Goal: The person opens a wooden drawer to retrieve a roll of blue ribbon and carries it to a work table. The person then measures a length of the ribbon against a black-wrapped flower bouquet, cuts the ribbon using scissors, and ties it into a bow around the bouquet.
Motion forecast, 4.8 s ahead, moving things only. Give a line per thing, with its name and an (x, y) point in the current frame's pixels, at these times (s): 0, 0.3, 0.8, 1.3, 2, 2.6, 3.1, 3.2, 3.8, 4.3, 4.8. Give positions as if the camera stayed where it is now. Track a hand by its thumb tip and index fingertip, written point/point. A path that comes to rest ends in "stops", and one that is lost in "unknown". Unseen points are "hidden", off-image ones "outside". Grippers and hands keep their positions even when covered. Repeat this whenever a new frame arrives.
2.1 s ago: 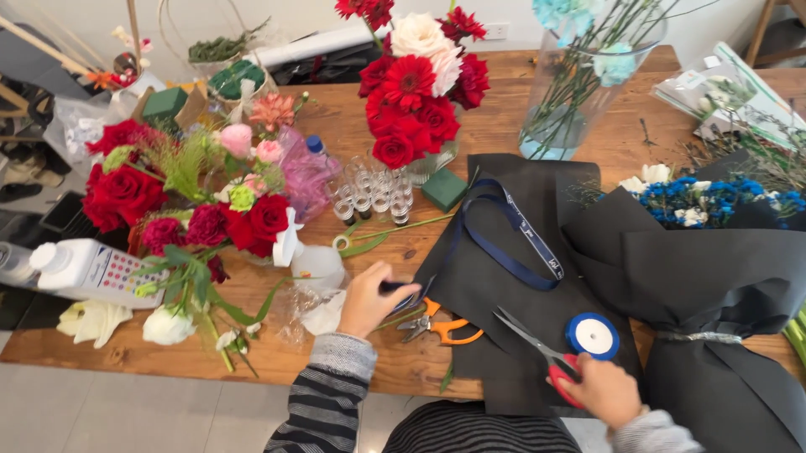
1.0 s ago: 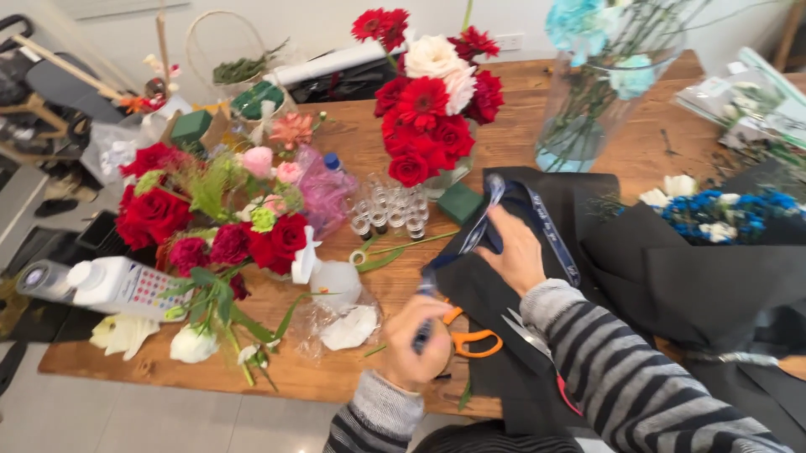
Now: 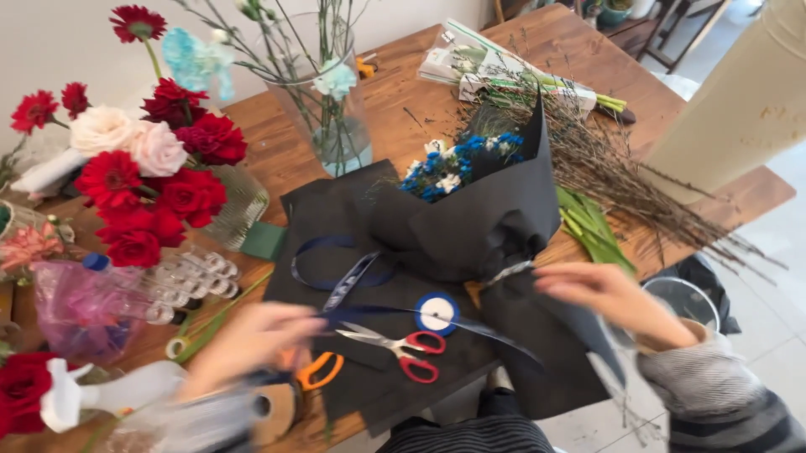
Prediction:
navy printed ribbon length: (378, 310) (338, 276) (323, 277) (315, 276) (459, 279) (480, 290) (612, 291) (615, 292) (642, 338) (701, 254) (778, 236)
left hand: (317, 326)/(305, 345) (307, 352)/(297, 362) (467, 295)/(467, 293) (479, 292)/(475, 286) (415, 314)/(415, 308) (320, 291)/(333, 304) (440, 252)/(451, 243) (450, 226)/(467, 225) (263, 167)/(280, 206) outside (745, 83)/(740, 126)
right hand: (553, 293)/(534, 275) (572, 257)/(557, 261) (520, 267)/(521, 272) (523, 273)/(521, 273) (592, 251)/(595, 253) (705, 157)/(712, 150) (748, 102)/outside (748, 91)/outside outside outside/(775, 30) outside

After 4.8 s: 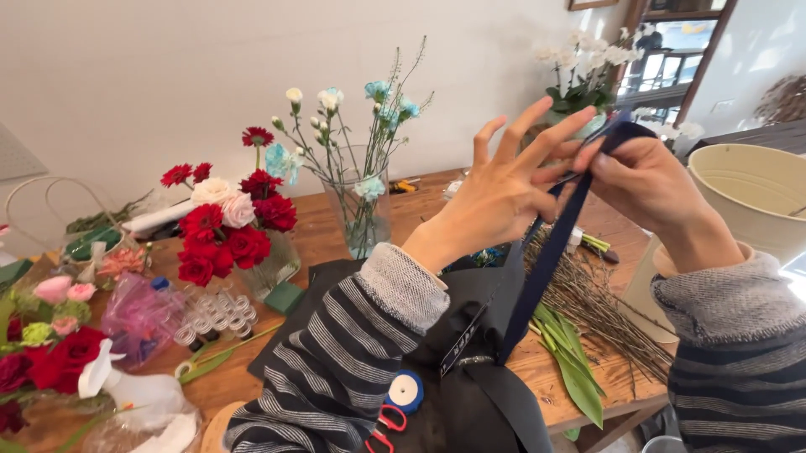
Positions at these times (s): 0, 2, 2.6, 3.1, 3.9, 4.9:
navy printed ribbon length: (535, 283) (480, 375) (478, 376) (475, 375) (468, 374) (462, 370)
left hand: (543, 207)/(533, 227) (359, 395)/(360, 381) (447, 387)/(443, 391) (430, 384)/(425, 390) (434, 371)/(432, 379) (421, 387)/(421, 392)
right hand: (592, 159)/(573, 168) (603, 351)/(611, 338) (515, 369)/(522, 373) (527, 365)/(535, 367) (507, 369)/(512, 373) (511, 368)/(479, 362)

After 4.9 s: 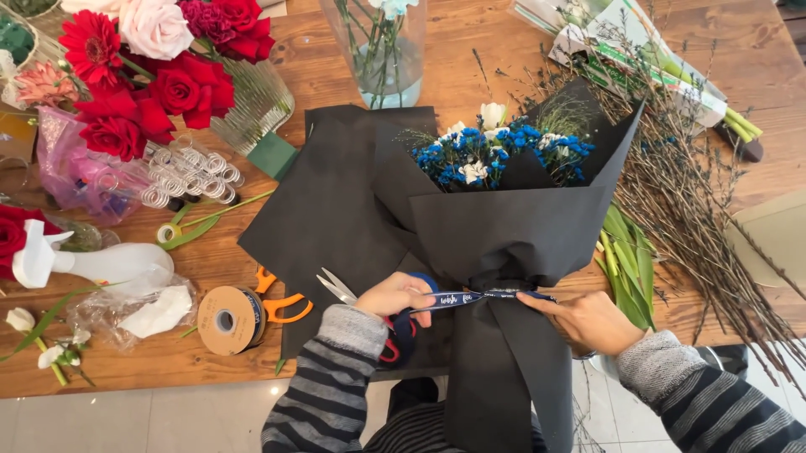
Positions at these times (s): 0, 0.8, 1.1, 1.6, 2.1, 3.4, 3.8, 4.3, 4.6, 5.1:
navy printed ribbon length: (491, 294) (504, 298) (511, 291) (534, 292) (530, 296) (531, 331) (524, 322) (525, 310) (525, 300) (514, 292)
left hand: (436, 304)/(436, 306) (482, 296)/(493, 309) (524, 298)/(526, 300) (522, 288)/(532, 281) (524, 304)/(537, 299) (539, 317)/(526, 327) (535, 306)/(521, 325) (525, 298)/(521, 310) (515, 288)/(513, 300) (505, 289)/(514, 294)
right hand: (557, 305)/(517, 291) (562, 313)/(522, 294) (561, 315)/(526, 297) (585, 303)/(569, 305) (535, 300)/(524, 287) (520, 431)/(486, 398) (549, 327)/(539, 316) (533, 314)/(532, 311) (540, 306)/(534, 307) (525, 290)/(534, 296)

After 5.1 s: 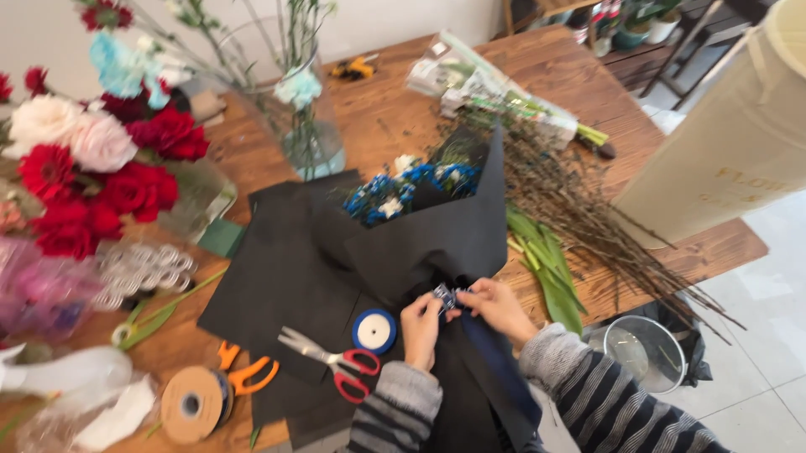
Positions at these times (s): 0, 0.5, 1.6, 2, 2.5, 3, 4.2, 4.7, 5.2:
navy printed ribbon length: (448, 299) (451, 306) (448, 306) (445, 305) (443, 309) (440, 309) (436, 305) (425, 310) (436, 305)
left hand: (439, 298)/(448, 300) (449, 305)/(448, 299) (400, 306)/(398, 306) (412, 312)/(403, 309) (408, 313)/(400, 309) (399, 319)/(393, 317) (408, 332)/(400, 324) (372, 352)/(366, 351) (381, 338)/(372, 329)
right hand: (457, 296)/(467, 299) (454, 312)/(455, 301) (487, 306)/(510, 280) (484, 300)/(475, 297) (511, 311)/(489, 320) (477, 298)/(492, 300) (466, 298)/(465, 284) (434, 309)/(433, 308) (494, 287)/(489, 287)

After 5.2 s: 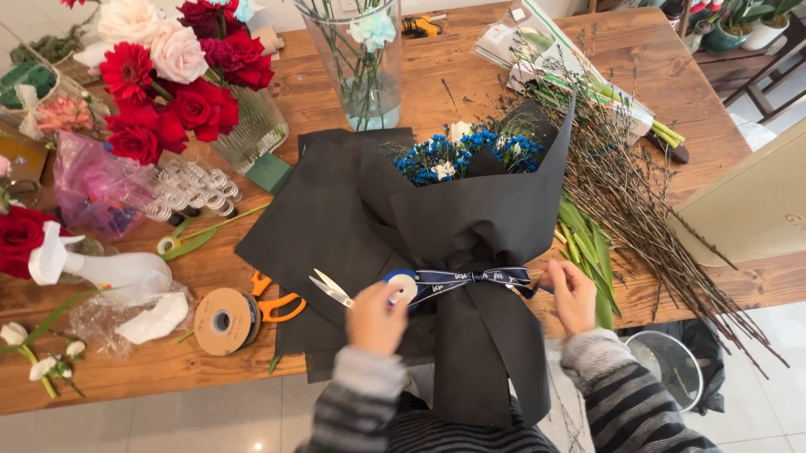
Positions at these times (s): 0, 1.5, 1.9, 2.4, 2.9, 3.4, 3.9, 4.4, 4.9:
left hand: (416, 296)/(408, 286) (437, 288)/(433, 275) (428, 282)/(424, 281) (419, 284)/(422, 284) (416, 277)/(418, 285) (417, 280)/(424, 283) (419, 285)/(419, 275) (441, 318)/(442, 324) (481, 362)/(481, 372)
right hand: (539, 269)/(533, 268) (515, 289)/(513, 278) (520, 282)/(517, 285) (527, 276)/(522, 277) (531, 272)/(527, 273) (531, 271)/(528, 272) (519, 286)/(514, 276) (538, 322)/(541, 314) (529, 339)/(529, 351)

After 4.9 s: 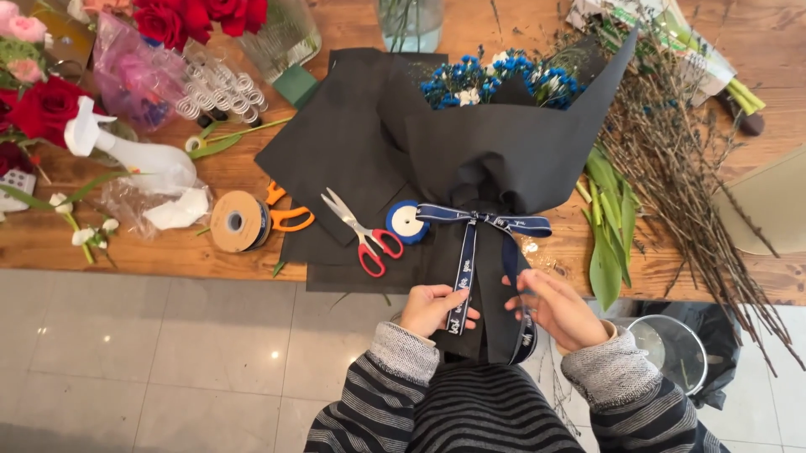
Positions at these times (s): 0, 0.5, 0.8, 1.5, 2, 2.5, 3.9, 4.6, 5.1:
left hand: (470, 291)/(469, 301) (464, 299)/(468, 309) (459, 300)/(465, 310) (428, 319)/(413, 331) (436, 221)/(437, 215) (462, 232)/(455, 235) (414, 233)/(404, 201) (412, 222)/(411, 233) (411, 224)/(410, 226)
right hand: (523, 276)/(521, 287) (493, 319)/(486, 318) (470, 329)/(463, 324) (511, 355)/(517, 369) (507, 222)/(517, 225) (479, 224)/(483, 217) (528, 241)/(536, 230) (525, 240)/(524, 237) (525, 237)/(527, 235)

